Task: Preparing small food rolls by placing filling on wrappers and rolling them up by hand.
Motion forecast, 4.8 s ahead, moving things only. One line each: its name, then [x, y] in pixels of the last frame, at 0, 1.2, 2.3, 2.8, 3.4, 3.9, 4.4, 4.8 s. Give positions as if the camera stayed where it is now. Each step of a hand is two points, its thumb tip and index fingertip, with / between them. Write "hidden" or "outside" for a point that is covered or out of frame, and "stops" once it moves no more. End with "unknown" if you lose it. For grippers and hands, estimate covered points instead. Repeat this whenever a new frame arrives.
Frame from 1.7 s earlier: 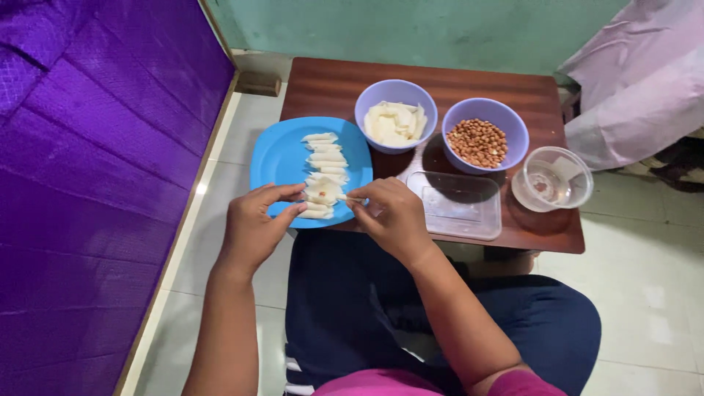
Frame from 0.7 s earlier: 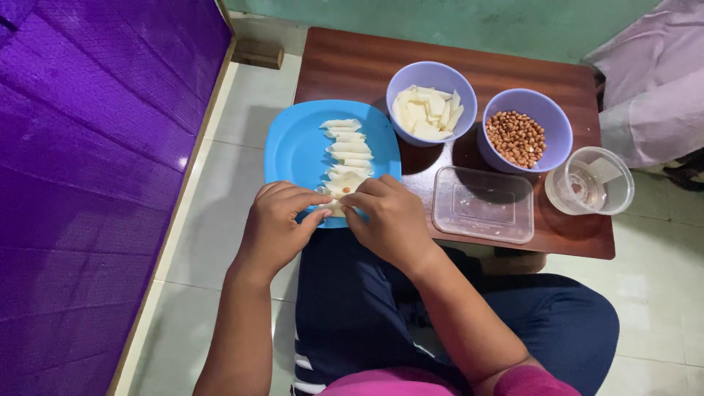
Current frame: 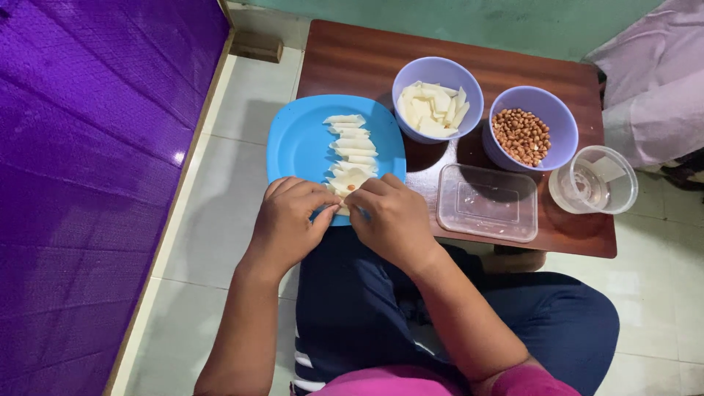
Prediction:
white wrapper with peanut filling: [350, 186] [361, 186] [489, 193] [479, 195] [470, 195] [477, 203] stops
left hand: [333, 209]/[337, 203] [360, 194]/[363, 192] [510, 200]/[512, 195] [506, 199]/[518, 188] [496, 204]/[510, 193] [496, 198]/[511, 187] [486, 192]/[501, 185] [495, 192]/[503, 182]
right hand: [354, 204]/[355, 208] [376, 181]/[376, 180] [531, 201]/[530, 191] [507, 208]/[510, 197] [502, 206]/[503, 204] [517, 197]/[516, 195] [525, 197]/[530, 193] [518, 198]/[524, 192]

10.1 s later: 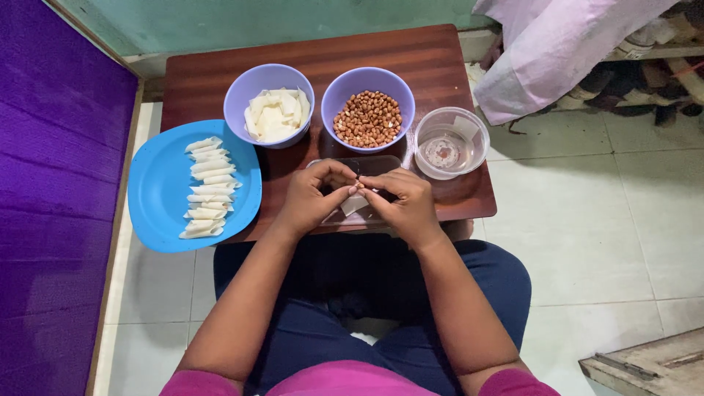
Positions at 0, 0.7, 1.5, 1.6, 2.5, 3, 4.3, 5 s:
left hand: [354, 189]/[354, 175] [356, 190]/[354, 176] [353, 189]/[353, 178] [354, 189]/[353, 176] [354, 189]/[354, 178] [358, 191]/[356, 177] [358, 192]/[353, 176] [358, 192]/[342, 186]

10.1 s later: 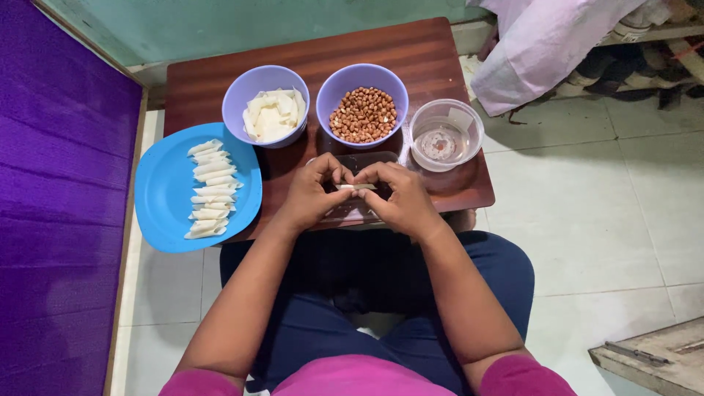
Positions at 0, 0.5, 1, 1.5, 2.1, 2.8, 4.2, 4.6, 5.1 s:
left hand: [357, 192]/[337, 182] [357, 189]/[346, 178] [357, 187]/[353, 168] [357, 187]/[352, 169] [354, 188]/[348, 170] [348, 186]/[344, 168] stops
right hand: [357, 192]/[357, 181] [360, 189]/[359, 170] [361, 183]/[360, 163] [361, 184]/[359, 166] [356, 186]/[352, 164] [358, 185]/[358, 159] [357, 184]/[355, 174] stops

